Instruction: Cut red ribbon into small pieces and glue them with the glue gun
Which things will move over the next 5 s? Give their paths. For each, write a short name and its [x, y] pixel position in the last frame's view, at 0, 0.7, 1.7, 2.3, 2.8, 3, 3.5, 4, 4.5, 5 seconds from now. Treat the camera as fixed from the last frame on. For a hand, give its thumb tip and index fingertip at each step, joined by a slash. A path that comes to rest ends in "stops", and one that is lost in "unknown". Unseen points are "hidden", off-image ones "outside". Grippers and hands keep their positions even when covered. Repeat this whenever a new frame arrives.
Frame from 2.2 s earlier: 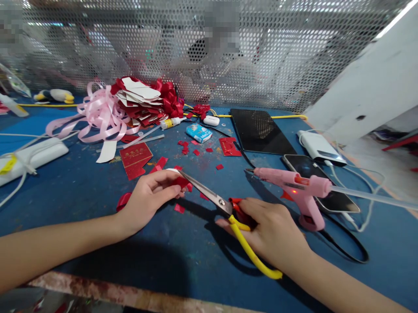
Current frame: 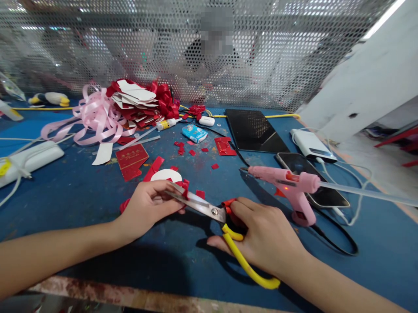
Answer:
scissors with yellow and red handles: [217, 212] [217, 210] [233, 214] [219, 212] [218, 217] [218, 216] [222, 210] [219, 212] [240, 211] [223, 208]
red ribbon strip: [180, 193] [179, 195] [175, 179] [182, 196] [185, 201] [174, 201] [181, 193] [180, 184] [182, 186] [177, 189]
left hand: [186, 202]/[186, 200] [188, 196]/[186, 197] [178, 180]/[179, 178] [185, 201]/[183, 201] [182, 209]/[189, 210] [182, 206]/[188, 207] [184, 203]/[187, 196] [172, 187]/[177, 189] [181, 189]/[182, 190] [184, 202]/[181, 197]
right hand: [208, 233]/[235, 225] [213, 222]/[239, 228] [221, 267]/[227, 211] [208, 237]/[229, 215] [207, 242]/[234, 227] [207, 241]/[236, 229] [213, 228]/[243, 230] [212, 228]/[242, 231] [224, 235]/[244, 223] [211, 231]/[229, 208]

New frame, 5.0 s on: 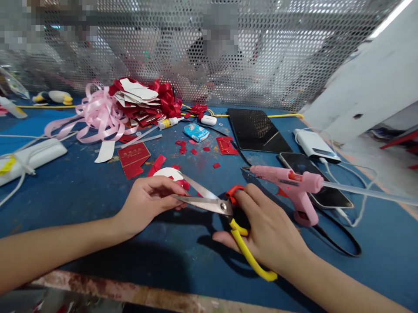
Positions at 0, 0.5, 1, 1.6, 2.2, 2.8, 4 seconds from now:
scissors with yellow and red handles: [225, 207] [221, 210] [219, 214] [219, 213] [241, 209] [218, 207] [218, 221]
red ribbon strip: [179, 187] [181, 188] [185, 198] [181, 198] [183, 186] [143, 190] [140, 197]
left hand: [185, 200]/[182, 195] [181, 190]/[175, 187] [185, 208]/[185, 198] [185, 198]/[185, 195] [180, 182]/[178, 186] [195, 217]/[192, 195] [137, 176]/[144, 158]
right hand: [213, 229]/[231, 207] [211, 229]/[230, 210] [210, 233]/[233, 221] [212, 229]/[241, 230] [224, 257]/[228, 200] [208, 218]/[223, 209] [220, 227]/[228, 227]

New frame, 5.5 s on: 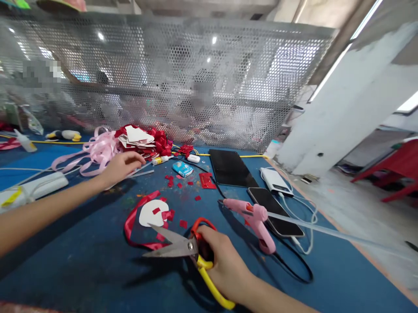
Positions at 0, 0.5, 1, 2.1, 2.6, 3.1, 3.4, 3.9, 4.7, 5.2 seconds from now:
scissors with yellow and red handles: [191, 247] [202, 237] [198, 232] [203, 222] [203, 220] [198, 226] [198, 229] [198, 230] [203, 229] [203, 230]
red ribbon strip: [129, 225] [135, 223] [132, 219] [133, 213] [133, 212] [131, 214] [131, 215] [131, 215] [127, 220] [125, 221]
left hand: [145, 163]/[146, 164] [197, 244]/[198, 252] [181, 214]/[177, 215] [172, 209]/[175, 211] [173, 203]/[168, 204] [177, 215]/[174, 214] [176, 216]/[174, 219] [175, 217]/[174, 215] [178, 214]/[182, 204] [172, 205]/[174, 206]
right hand: [198, 254]/[200, 252] [197, 245]/[201, 243] [195, 248]/[203, 234] [197, 236]/[208, 228] [196, 232]/[208, 227] [192, 238]/[208, 236] [191, 242]/[209, 241] [191, 241]/[214, 246] [190, 245]/[212, 240] [190, 248]/[206, 229]

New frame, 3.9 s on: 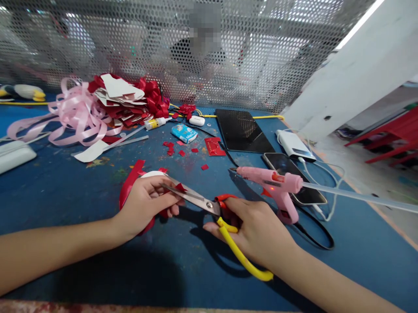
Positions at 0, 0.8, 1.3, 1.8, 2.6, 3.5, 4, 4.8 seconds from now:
scissors with yellow and red handles: [211, 206] [221, 208] [221, 209] [212, 205] [211, 206] [224, 205] [216, 212] [212, 216]
red ribbon strip: [125, 192] [121, 198] [117, 200] stops
left hand: [183, 194]/[181, 191] [186, 190]/[191, 177] [177, 180]/[180, 180] [176, 182]/[175, 190] [176, 187]/[178, 192] [174, 186]/[177, 204] [165, 188]/[171, 206] [171, 198]/[177, 217]
right hand: [205, 220]/[231, 222] [207, 231]/[231, 220] [207, 234]/[223, 205] [204, 223]/[224, 212] [204, 223]/[230, 224] [212, 254]/[220, 202] [203, 255]/[218, 211] [201, 255]/[229, 231]

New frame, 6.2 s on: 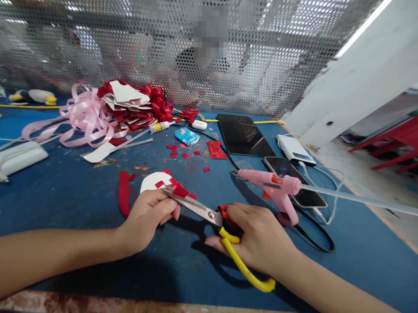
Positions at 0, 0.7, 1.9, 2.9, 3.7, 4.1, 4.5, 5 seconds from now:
scissors with yellow and red handles: [213, 216] [218, 209] [217, 206] [217, 211] [213, 213] [212, 211] [212, 212] [215, 209]
left hand: [174, 198]/[174, 220] [176, 193]/[181, 197] [182, 193]/[187, 201] [172, 192]/[176, 208] [179, 198]/[184, 216] [178, 195]/[182, 214] [170, 189]/[169, 208] [173, 189]/[173, 200]
right hand: [204, 239]/[233, 233] [209, 233]/[237, 228] [208, 234]/[235, 226] [206, 251]/[222, 213] [204, 246]/[230, 228] [205, 232]/[232, 229] [204, 235]/[233, 229] [204, 233]/[233, 225]

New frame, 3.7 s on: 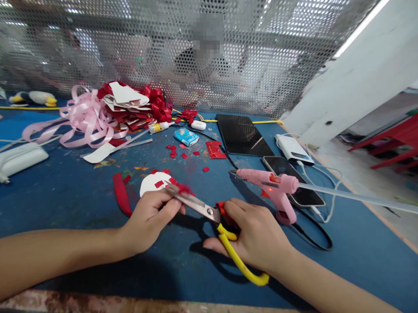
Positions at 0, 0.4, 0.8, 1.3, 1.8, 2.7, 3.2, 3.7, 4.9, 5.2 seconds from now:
scissors with yellow and red handles: [212, 212] [211, 210] [211, 210] [213, 208] [229, 205] [215, 208] [213, 211] [213, 209] [215, 205] [212, 208]
red ribbon strip: [123, 200] [123, 200] [122, 200] [122, 200] [124, 198] [123, 197] [122, 198] [122, 198] [130, 194] [131, 195]
left hand: [178, 197]/[183, 214] [177, 194]/[181, 213] [169, 188]/[168, 207] [172, 188]/[173, 200] [190, 207]/[194, 197] [186, 205]/[186, 196] [184, 205]/[184, 205] [185, 197]/[187, 199] [187, 197]/[189, 204] [188, 197]/[191, 208]
right hand: [203, 244]/[229, 227] [204, 231]/[230, 227] [203, 233]/[231, 228] [203, 232]/[232, 224] [215, 242]/[237, 218] [203, 234]/[222, 208] [202, 244]/[223, 217] [204, 235]/[228, 224] [203, 231]/[221, 206] [202, 232]/[221, 210]

